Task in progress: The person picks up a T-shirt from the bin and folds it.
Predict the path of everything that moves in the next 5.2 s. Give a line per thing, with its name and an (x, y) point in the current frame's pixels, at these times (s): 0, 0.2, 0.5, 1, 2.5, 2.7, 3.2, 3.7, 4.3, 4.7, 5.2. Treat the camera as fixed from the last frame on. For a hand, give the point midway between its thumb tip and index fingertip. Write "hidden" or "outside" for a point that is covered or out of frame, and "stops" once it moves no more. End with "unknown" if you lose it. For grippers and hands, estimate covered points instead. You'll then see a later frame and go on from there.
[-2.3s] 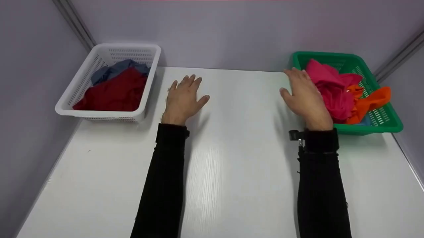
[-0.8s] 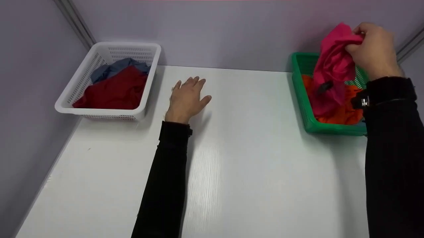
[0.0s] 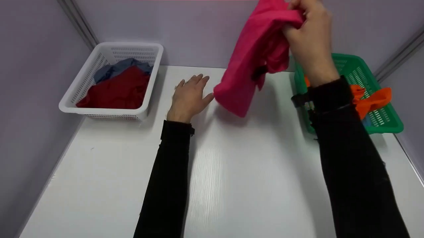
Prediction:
pink T-shirt: hidden (239, 71) (237, 100) (240, 101) (231, 100) (234, 97) (233, 103) (240, 109) (241, 111) (241, 116) (243, 117)

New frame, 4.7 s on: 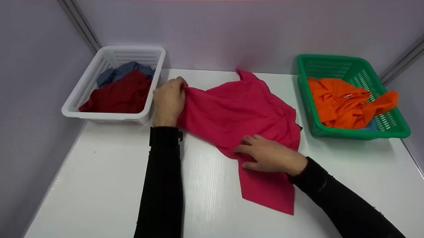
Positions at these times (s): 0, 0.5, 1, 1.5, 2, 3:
pink T-shirt: (243, 120) (245, 122) (239, 117) (236, 107) (238, 95) (238, 104)
left hand: (183, 87) (201, 109) (206, 129) (195, 121) (194, 98) (185, 68)
right hand: (239, 161) (244, 167) (255, 135) (261, 123) (273, 100) (285, 77)

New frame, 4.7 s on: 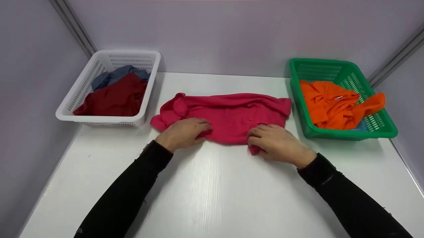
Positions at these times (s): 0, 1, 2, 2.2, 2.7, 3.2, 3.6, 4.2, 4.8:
pink T-shirt: (229, 118) (229, 119) (230, 120) (232, 122) (233, 123) (239, 118) (236, 116) (236, 116) (232, 125)
left hand: (206, 136) (206, 135) (206, 135) (206, 134) (208, 136) (217, 132) (194, 122) (186, 116) (181, 130)
right hand: (253, 150) (272, 140) (261, 149) (263, 166) (247, 145) (249, 123) (251, 123) (252, 125) (253, 132)

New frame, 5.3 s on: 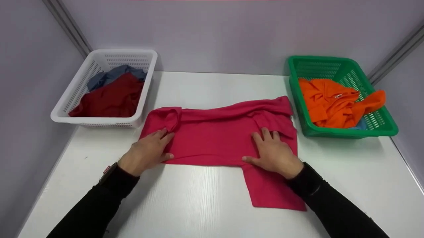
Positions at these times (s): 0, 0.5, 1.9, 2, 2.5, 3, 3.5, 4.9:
left hand: (172, 145) (171, 129) (179, 113) (180, 112) (176, 94) (178, 85) (200, 110) (203, 125)
right hand: (249, 147) (265, 129) (277, 70) (277, 70) (270, 78) (269, 78) (254, 100) (272, 76)

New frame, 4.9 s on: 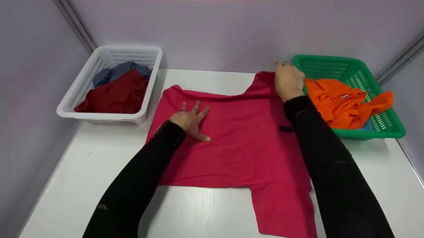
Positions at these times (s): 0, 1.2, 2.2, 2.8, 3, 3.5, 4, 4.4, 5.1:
pink T-shirt: (235, 142) (232, 146) (231, 146) (229, 133) (230, 128) stops
left hand: (207, 123) (207, 125) (197, 110) (202, 113) (203, 110) (203, 108) (198, 122) (188, 141) (165, 165)
right hand: (278, 75) (253, 107) (254, 110) (253, 109) (254, 105) (254, 102) (252, 116) (262, 144) (274, 184)

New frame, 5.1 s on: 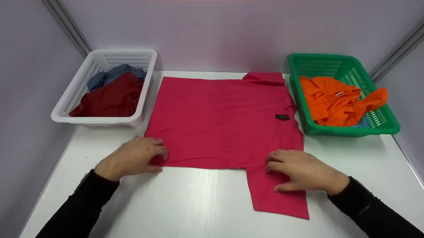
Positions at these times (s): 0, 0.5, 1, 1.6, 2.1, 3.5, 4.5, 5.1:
pink T-shirt: (228, 126) (227, 127) (226, 113) (225, 119) (224, 118) (226, 119) (224, 126) (225, 136)
left hand: (161, 167) (157, 159) (158, 137) (156, 133) (160, 126) (191, 132) (192, 141) (192, 149)
right hand: (271, 183) (273, 172) (279, 139) (272, 125) (263, 117) (268, 88) (249, 129) (252, 133)

